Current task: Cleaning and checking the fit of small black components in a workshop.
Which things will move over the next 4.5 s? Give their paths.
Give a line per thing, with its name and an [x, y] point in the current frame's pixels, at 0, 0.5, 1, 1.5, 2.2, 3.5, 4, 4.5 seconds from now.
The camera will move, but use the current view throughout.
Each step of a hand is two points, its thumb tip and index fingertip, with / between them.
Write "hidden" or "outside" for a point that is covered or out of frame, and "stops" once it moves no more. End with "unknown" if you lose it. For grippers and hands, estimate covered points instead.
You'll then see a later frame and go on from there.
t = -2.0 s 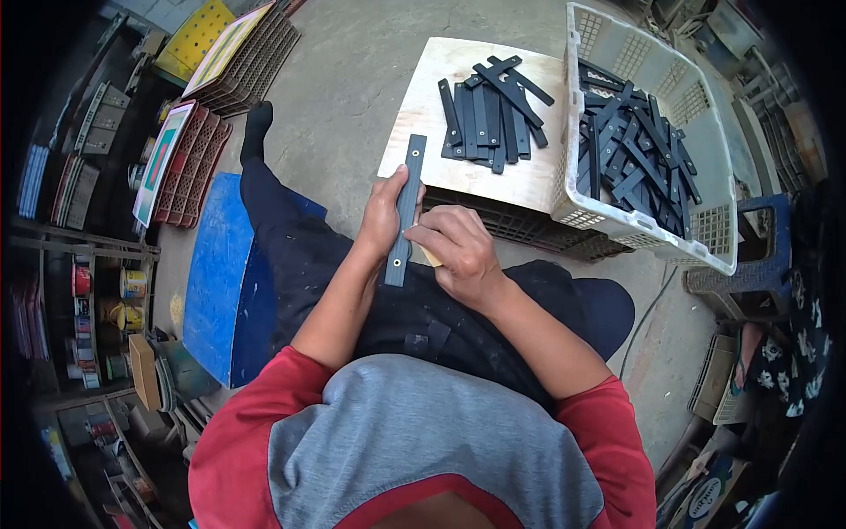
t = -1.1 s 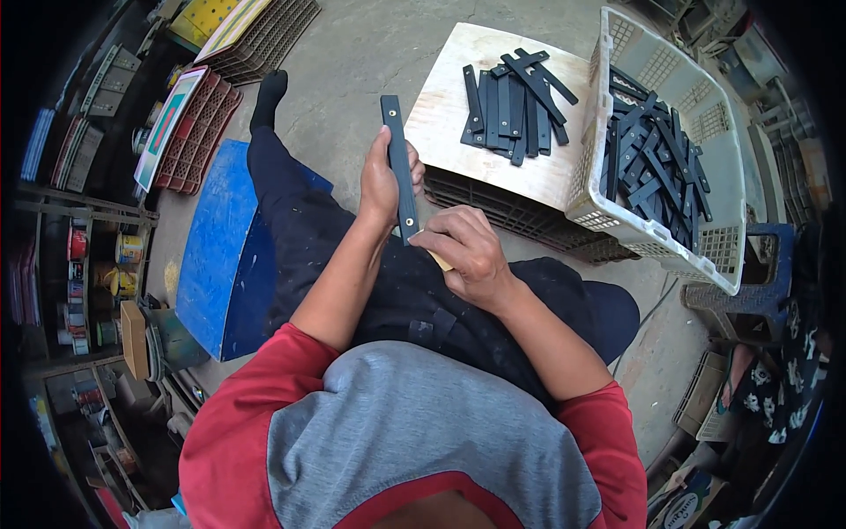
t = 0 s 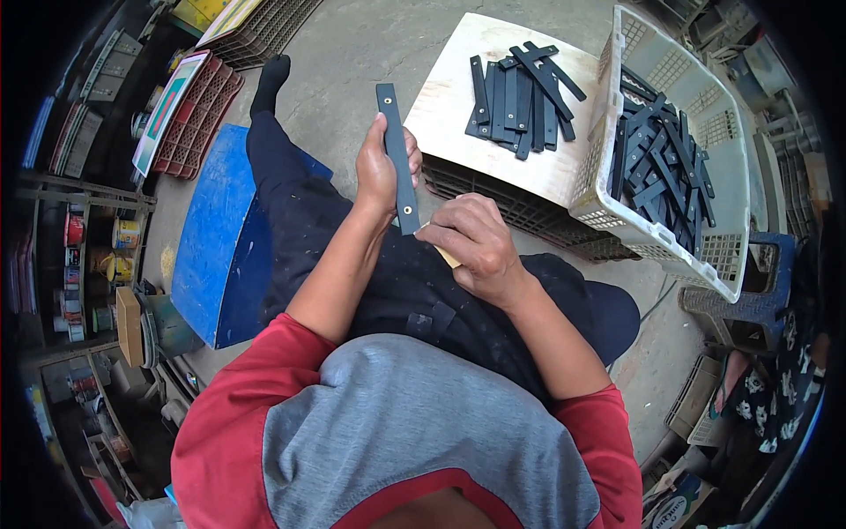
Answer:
black plastic strip with two brass inserts: [398, 159] [391, 158] [402, 162] [404, 161] [404, 161] [423, 220] [451, 149] [397, 152]
small knife with yellowish handle: [446, 254] [461, 246] [451, 256] [445, 258] [451, 257] [468, 223] [482, 212] [472, 217]
left hand: [380, 111]/[405, 148] [369, 110]/[398, 145] [383, 115]/[411, 150] [384, 114]/[412, 150] [385, 113]/[413, 151] [457, 166]/[448, 213] [454, 175]/[463, 177] [396, 135]/[419, 149]
right hand: [452, 248]/[428, 232] [462, 240]/[442, 226] [455, 250]/[430, 236] [454, 252]/[427, 237] [458, 253]/[430, 236] [488, 221]/[467, 208] [470, 213]/[466, 199] [458, 227]/[449, 216]

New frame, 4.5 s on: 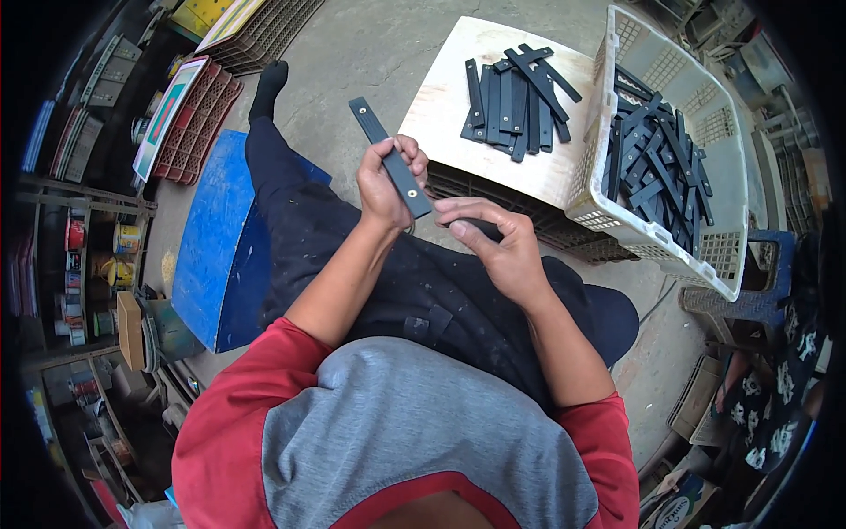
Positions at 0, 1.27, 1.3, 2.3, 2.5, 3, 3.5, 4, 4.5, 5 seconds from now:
black plastic strip with two brass inserts: [391, 157] [392, 159] [394, 159] [410, 162] [415, 164] [420, 164] [404, 162] [424, 166] [406, 160] [425, 169]
small knife with yellowish handle: [465, 221] [463, 242] [462, 244] [454, 258] [455, 261] [452, 264] [464, 256] [446, 271] [459, 257] [457, 255]
left hand: [390, 141]/[413, 154] [400, 142]/[408, 165] [401, 142]/[410, 166] [419, 150]/[424, 175] [422, 152]/[428, 175] [424, 151]/[428, 176] [412, 146]/[416, 171] [429, 154]/[434, 180] [414, 146]/[419, 172] [412, 132]/[431, 184]
right hand: [451, 231]/[443, 220] [457, 238]/[443, 223] [455, 239]/[441, 225] [459, 255]/[432, 238] [459, 254]/[432, 238] [459, 257]/[433, 240] [463, 249]/[441, 235] [458, 263]/[430, 247] [465, 253]/[439, 241] [462, 249]/[436, 232]

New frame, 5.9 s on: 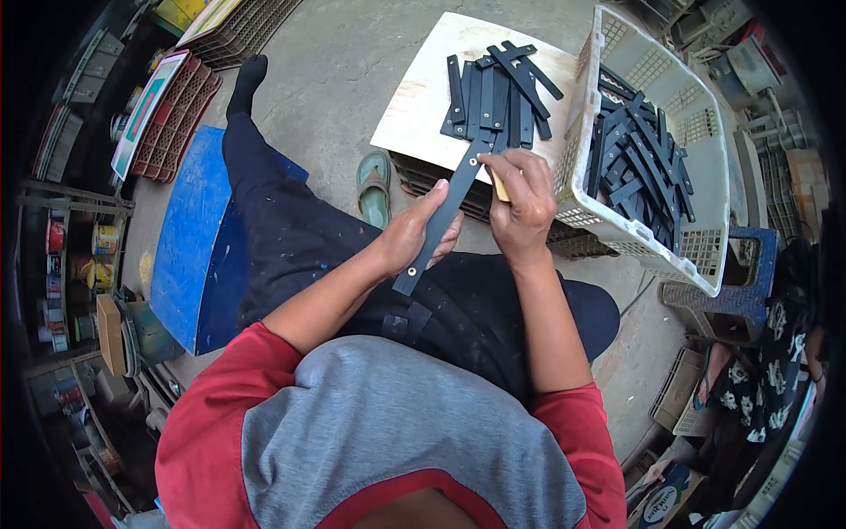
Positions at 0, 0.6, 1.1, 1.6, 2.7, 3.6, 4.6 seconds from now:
black plastic strip with two brass inserts: [444, 217] [445, 217] [444, 216] [441, 217] [437, 213] stops
small knife with yellowish handle: [498, 185] [516, 182] [523, 180] [501, 188] [488, 194] [478, 200] [497, 185]
left hand: [441, 174]/[441, 235] [445, 178]/[441, 234] [447, 179]/[441, 236] [445, 178]/[440, 233] [443, 173]/[435, 229] [432, 164]/[427, 220] [440, 166]/[433, 225]
right hand: [502, 191]/[488, 160] [505, 164]/[503, 152] [510, 166]/[510, 150] [506, 187]/[494, 162] [498, 195]/[486, 168] [482, 205]/[466, 178] [490, 177]/[486, 161]

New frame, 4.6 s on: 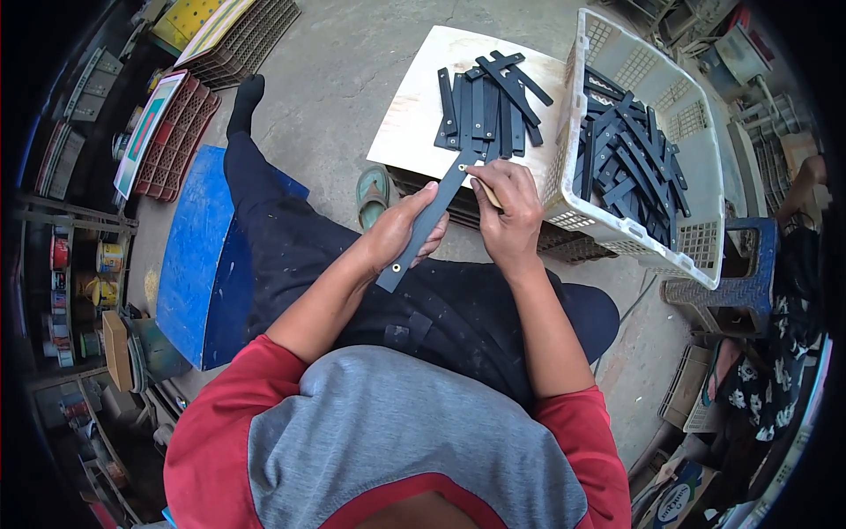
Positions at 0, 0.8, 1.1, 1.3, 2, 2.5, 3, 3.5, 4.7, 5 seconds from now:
black plastic strip with two brass inserts: [430, 220] [425, 220] [428, 219] [427, 223] [426, 216] [416, 209] [409, 199] [407, 198] [408, 195] [403, 192]
small knife with yellowish handle: [489, 193] [484, 199] [510, 187] [508, 186] [488, 195] [437, 243] [428, 244] [423, 258] [426, 253] [421, 258]
left hand: [432, 177]/[429, 235] [429, 179]/[424, 236] [433, 181]/[426, 239] [432, 183]/[426, 239] [430, 178]/[426, 229] [420, 170]/[422, 220] [406, 167]/[418, 208] [404, 163]/[420, 203] [402, 158]/[412, 202] [398, 156]/[408, 199]
right hand: [481, 185]/[477, 170] [494, 197]/[478, 170] [498, 172]/[496, 160] [496, 172]/[493, 159] [481, 191]/[473, 175] [455, 229]/[433, 206] [437, 241]/[413, 223] [430, 248]/[410, 231] [423, 248]/[406, 235] [419, 254]/[400, 241]

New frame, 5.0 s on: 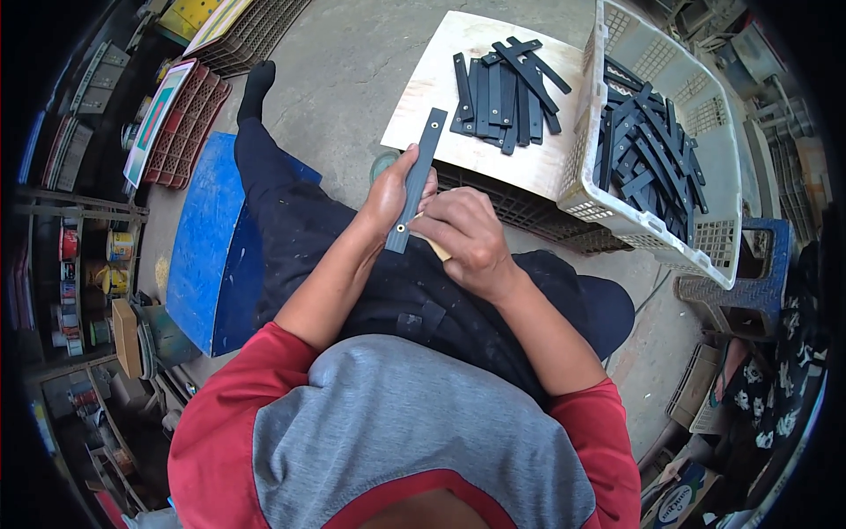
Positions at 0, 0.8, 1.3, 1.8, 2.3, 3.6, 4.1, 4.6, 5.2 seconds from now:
black plastic strip with two brass inserts: [418, 177] [429, 186] [436, 197] [444, 207] [440, 202] [448, 207] [431, 190] [415, 175] [432, 189]
small knife with yellowish handle: [436, 246] [449, 228] [477, 197] [506, 167] [489, 186] [510, 171] [459, 206] [433, 241] [456, 210]
left hand: [413, 141]/[423, 185] [422, 146]/[439, 189] [436, 157]/[439, 208] [450, 168]/[445, 221] [444, 163]/[443, 217] [451, 165]/[447, 222] [429, 153]/[437, 202] [407, 140]/[423, 184] [426, 149]/[438, 196]
right hand: [434, 241]/[415, 228] [458, 223]/[435, 203] [487, 198]/[465, 175] [512, 165]/[499, 146] [501, 180]/[486, 158] [506, 161]/[503, 148] [470, 204]/[448, 182] [442, 234]/[418, 213] [464, 212]/[442, 190]

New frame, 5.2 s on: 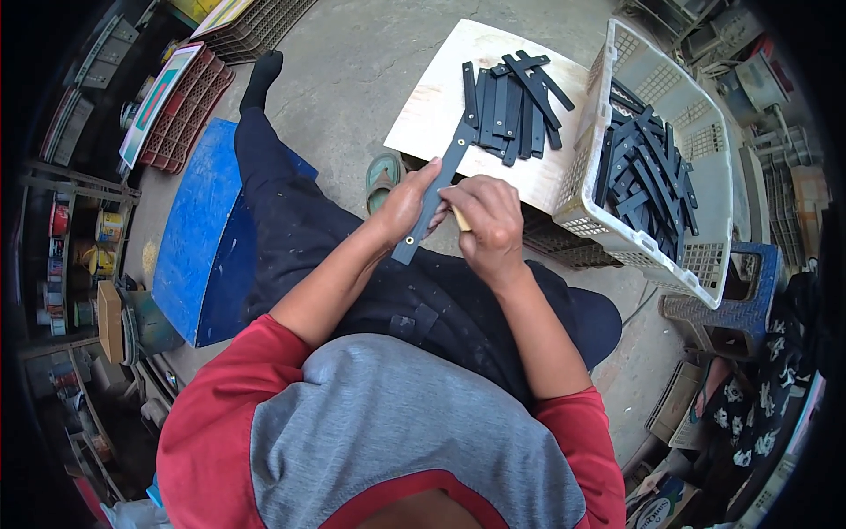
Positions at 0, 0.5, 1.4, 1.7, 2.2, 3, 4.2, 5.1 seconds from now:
black plastic strip with two brass inserts: [435, 193] [430, 174] [383, 160] [400, 187] [413, 209] [440, 204] [435, 180] [412, 164]
small knife with yellowish handle: [459, 216] [444, 233] [470, 202] hidden hidden [513, 189] [441, 228] [431, 250]
left hand: [433, 154]/[440, 200] [425, 139]/[436, 187] [347, 124]/[403, 154] [377, 150]/[405, 194] [397, 209]/[427, 213] [423, 205]/[454, 193] [420, 177]/[450, 172] [401, 155]/[433, 144]
right hand: [466, 219]/[447, 196] [454, 230]/[433, 207] [456, 207]/[447, 202] [478, 209]/[471, 203] [492, 193]/[487, 185] [507, 175]/[506, 160] [456, 224]/[437, 199] [430, 243]/[418, 225]

